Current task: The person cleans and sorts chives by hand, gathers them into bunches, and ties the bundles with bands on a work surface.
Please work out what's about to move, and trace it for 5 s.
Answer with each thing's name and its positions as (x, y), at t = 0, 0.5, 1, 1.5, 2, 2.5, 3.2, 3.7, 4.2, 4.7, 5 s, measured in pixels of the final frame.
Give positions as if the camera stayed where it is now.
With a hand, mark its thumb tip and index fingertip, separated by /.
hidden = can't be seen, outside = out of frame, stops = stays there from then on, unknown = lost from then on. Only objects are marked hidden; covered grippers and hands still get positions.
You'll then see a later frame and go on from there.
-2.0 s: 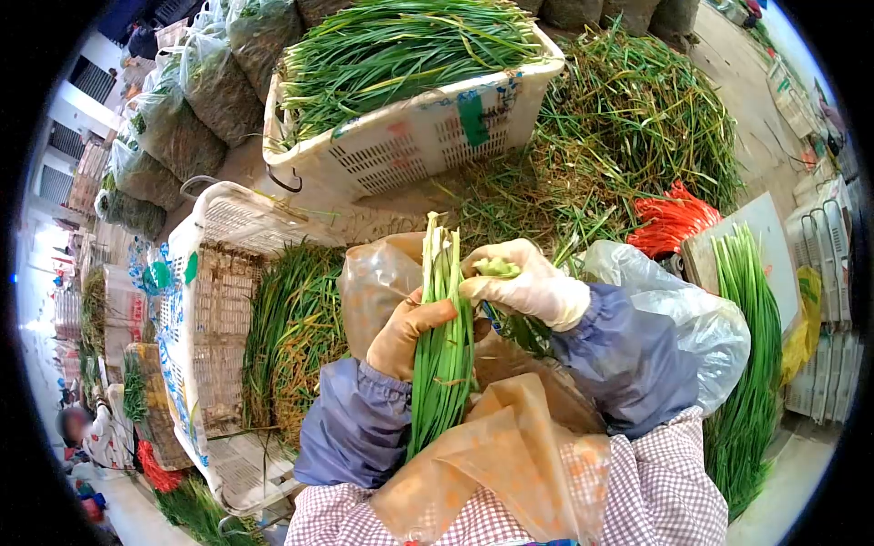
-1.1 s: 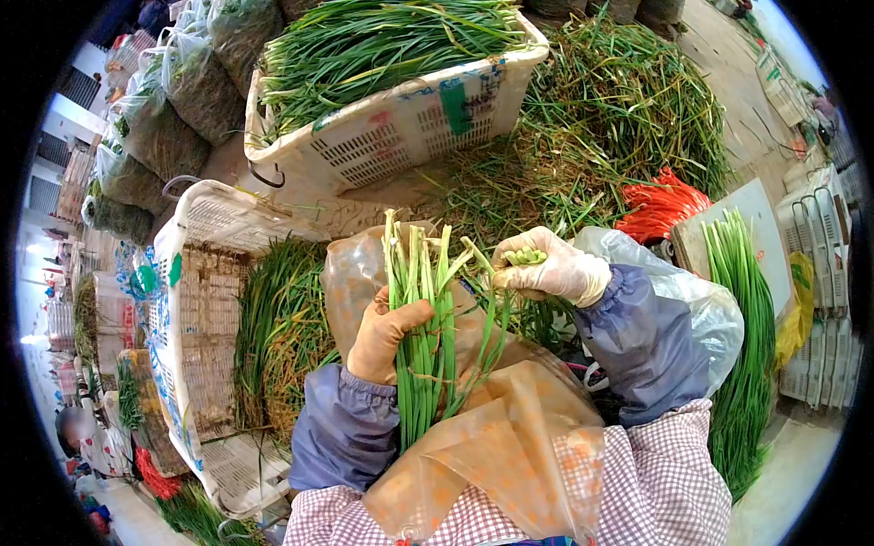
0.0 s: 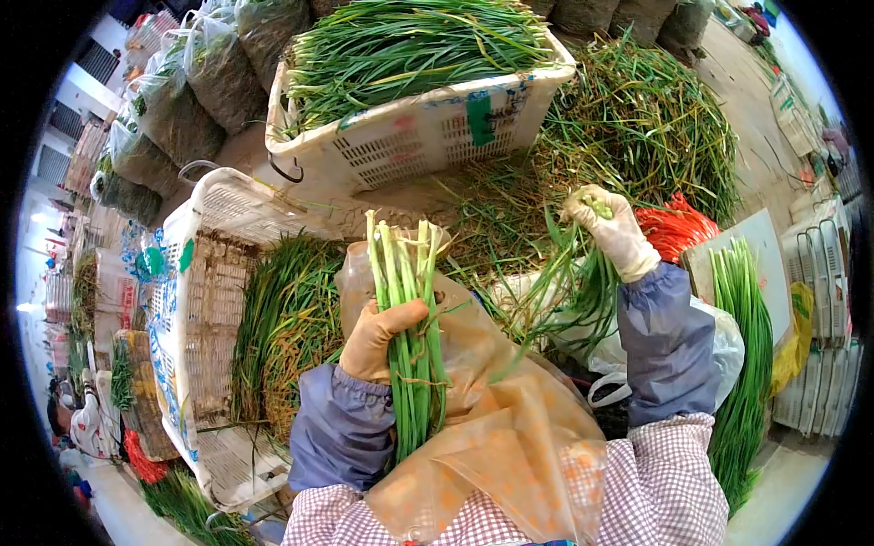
bunch of untrimmed chives: (412, 334) (432, 332) (443, 335) (423, 335) (414, 339) (416, 337) (437, 331) (414, 323) (427, 322) (444, 323) (432, 326)
handful of cleaned chives: (590, 273) (525, 302) (554, 293) (535, 360) (558, 316) (521, 317) (520, 307) (516, 315) (577, 269) (521, 305) (587, 254)
left hand: (417, 309)/(425, 288) (439, 302)/(441, 281) (449, 298)/(449, 276) (436, 292)/(432, 286) (417, 293)/(418, 284) (416, 300)/(423, 287) (458, 296)/(453, 288) (429, 279)/(421, 267) (436, 272)/(440, 274) (457, 293)/(459, 275) (445, 295)/(447, 280)
right hand: (569, 208)/(565, 215) (488, 255)/(488, 258) (508, 246)/(502, 234) (513, 394)/(507, 387) (520, 251)/(512, 259) (492, 264)/(492, 275) (472, 274)/(469, 271) (484, 306)/(480, 302) (598, 203)/(594, 214) (477, 269)/(471, 259) (564, 194)/(580, 163)

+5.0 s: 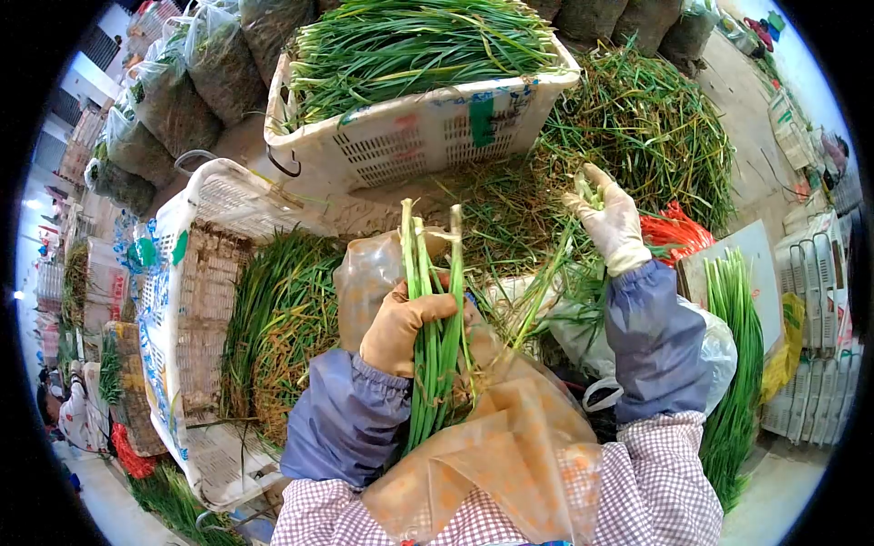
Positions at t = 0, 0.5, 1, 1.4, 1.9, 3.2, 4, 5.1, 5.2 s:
bunch of untrimmed chives: (434, 328) (452, 333) (450, 330) (452, 329) (454, 335) (452, 335) (451, 326) (455, 333) (448, 333)
handful of cleaned chives: (587, 259) (532, 320) (564, 298) (533, 312) (535, 316) (575, 285) (532, 312) (533, 317) (549, 308)
left hand: (449, 297)/(450, 281) (479, 300)/(472, 284) (469, 297)/(465, 282) (475, 297)/(475, 286) (478, 305)/(474, 291) (471, 301)/(465, 282) (475, 297)/(468, 275) (476, 312)/(464, 293) (471, 308)/(461, 293)
right hand: (567, 200)/(584, 169) (485, 290)/(479, 281) (523, 255)/(511, 225) (491, 274)/(485, 271) (500, 276)/(491, 268) (543, 217)/(541, 202) (487, 289)/(480, 270) (498, 287)/(494, 275) (516, 273)/(513, 262)

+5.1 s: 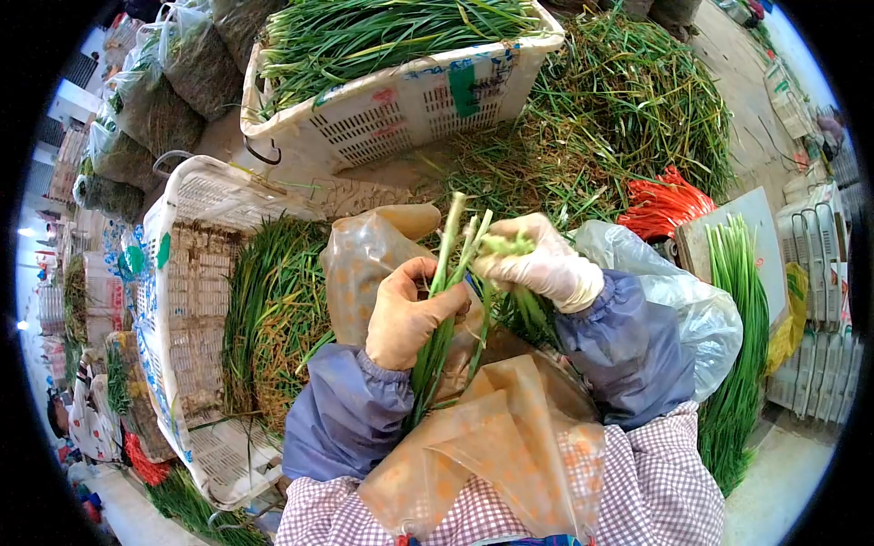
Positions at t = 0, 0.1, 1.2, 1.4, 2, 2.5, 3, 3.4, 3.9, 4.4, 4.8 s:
bunch of untrimmed chives: (440, 314) (433, 314) (442, 311) (441, 311) (419, 308) (434, 304) (443, 306) (427, 307) (445, 306) (452, 307) (442, 305)
handful of cleaned chives: (522, 293) (539, 283) (526, 301) (520, 301) (572, 261) (512, 294) (533, 283) (572, 218) (514, 283) (519, 283) (548, 265)
left hand: (461, 290)/(447, 270) (455, 286)/(445, 271) (462, 283)/(467, 275) (454, 276)/(458, 273) (425, 276)/(415, 258) (444, 279)/(428, 266) (457, 285)/(441, 270) (428, 265)/(435, 258) (462, 267)/(459, 266) (460, 267)/(458, 264) (451, 277)/(451, 261)
right hand: (481, 262)/(477, 249) (500, 247)/(498, 234) (482, 278)/(459, 247) (479, 284)/(469, 267) (567, 205)/(574, 205) (461, 268)/(457, 260) (499, 225)/(490, 211) (612, 135)/(614, 133) (481, 248)/(469, 243) (485, 236)/(478, 229) (526, 205)/(516, 190)

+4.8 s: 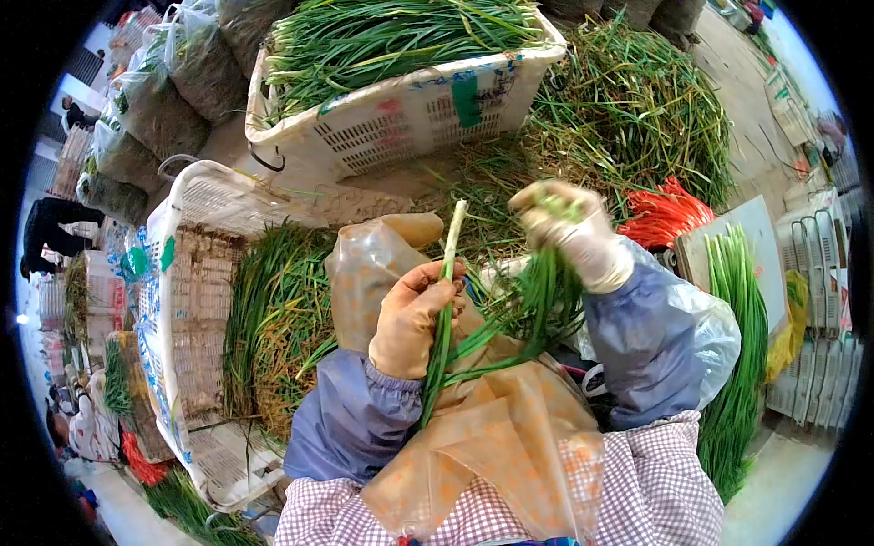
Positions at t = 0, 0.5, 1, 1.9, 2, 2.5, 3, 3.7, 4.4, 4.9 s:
handful of cleaned chives: (546, 276) (540, 281) (519, 316) (560, 279) (578, 269) (704, 241) (629, 286) (578, 264) (552, 267) (501, 244)
left hand: (451, 286)/(452, 271) (451, 291)/(437, 278) (400, 233)/(394, 233) (491, 287)/(472, 230) (433, 274)/(412, 219) (439, 203)/(447, 156) (661, 304)/(661, 247) (605, 264)/(595, 241) (582, 266)/(576, 239) (509, 203)/(505, 199)
right hand: (526, 217)/(517, 202) (512, 225)/(507, 221) (490, 299)/(483, 285) (580, 201)/(577, 200) (628, 186)/(620, 185) (792, 211)/(784, 191) (659, 213)/(652, 197) (587, 228)/(603, 214) (700, 180)/(691, 149) (539, 244)/(497, 234)

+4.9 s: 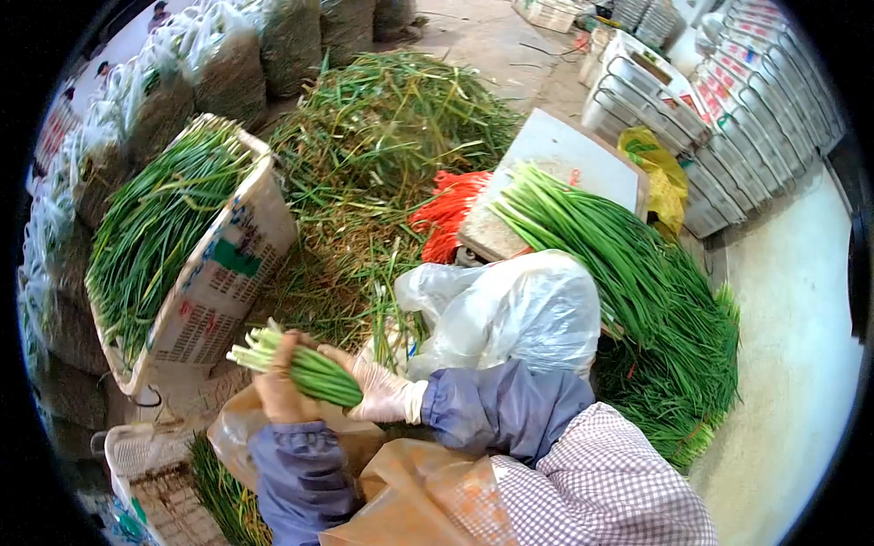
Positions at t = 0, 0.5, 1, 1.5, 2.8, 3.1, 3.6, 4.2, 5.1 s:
handful of cleaned chives: (311, 371) (679, 204) hidden hidden hidden hidden hidden hidden hidden
large bundle of cleaned chives: (608, 253) (608, 253) (608, 253) (608, 253) (608, 253) (616, 244) (588, 250) (572, 272) (557, 284)
red tie band: (575, 177) (575, 177) (575, 177) (575, 177) (575, 177) (575, 230) (611, 244) (578, 253) (623, 187)
left hand: (293, 337)/(293, 332) (405, 224)/(403, 228) (562, 219)/(555, 224) (560, 223)/(554, 228) (579, 216)/(607, 198) (571, 222)/(601, 203) (592, 230)/(603, 220) (576, 242)/(591, 228) (605, 202)/(596, 204)
right hand: (335, 354)/(307, 362) (689, 249)/(678, 184) (592, 250)/(613, 200) (603, 234)/(606, 208) (559, 250)/(558, 246) (600, 229)/(600, 226) (635, 165)/(635, 168) (597, 197)/(597, 203) (603, 199)/(601, 200)

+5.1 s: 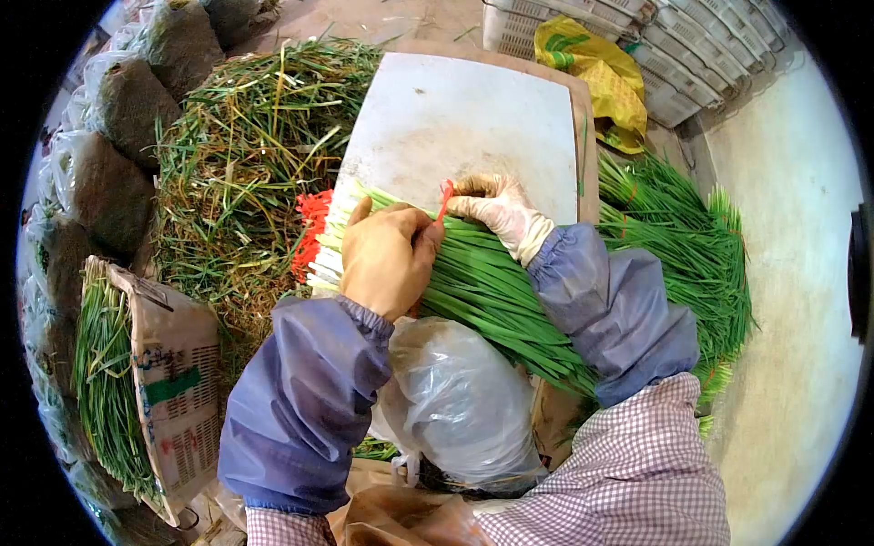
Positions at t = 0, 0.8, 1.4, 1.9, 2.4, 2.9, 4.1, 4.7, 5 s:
large bundle of cleaned chives: (471, 280) (469, 276) (479, 263) (496, 228) (515, 210) (509, 77) (532, 219) (632, 450) (678, 374)
red tie band: (444, 205) (448, 209) (441, 235) (455, 249) (445, 264) hidden (511, 338) (689, 391) (732, 401)
left hand: (436, 226)/(428, 229) (443, 219)/(430, 224) (421, 263)/(427, 192) (429, 287)/(411, 219) (486, 294)/(444, 184) (443, 274)/(369, 151) (429, 273)/(423, 220) (614, 423)/(665, 402) (619, 366)/(786, 316)
right hand: (446, 203)/(448, 201) (449, 210)/(443, 212) (485, 154)/(480, 162) (477, 309)/(472, 319) (480, 281)/(473, 244) (444, 275)/(460, 257) (517, 350)/(508, 337) (590, 485)/(582, 385) (676, 443)/(688, 384)

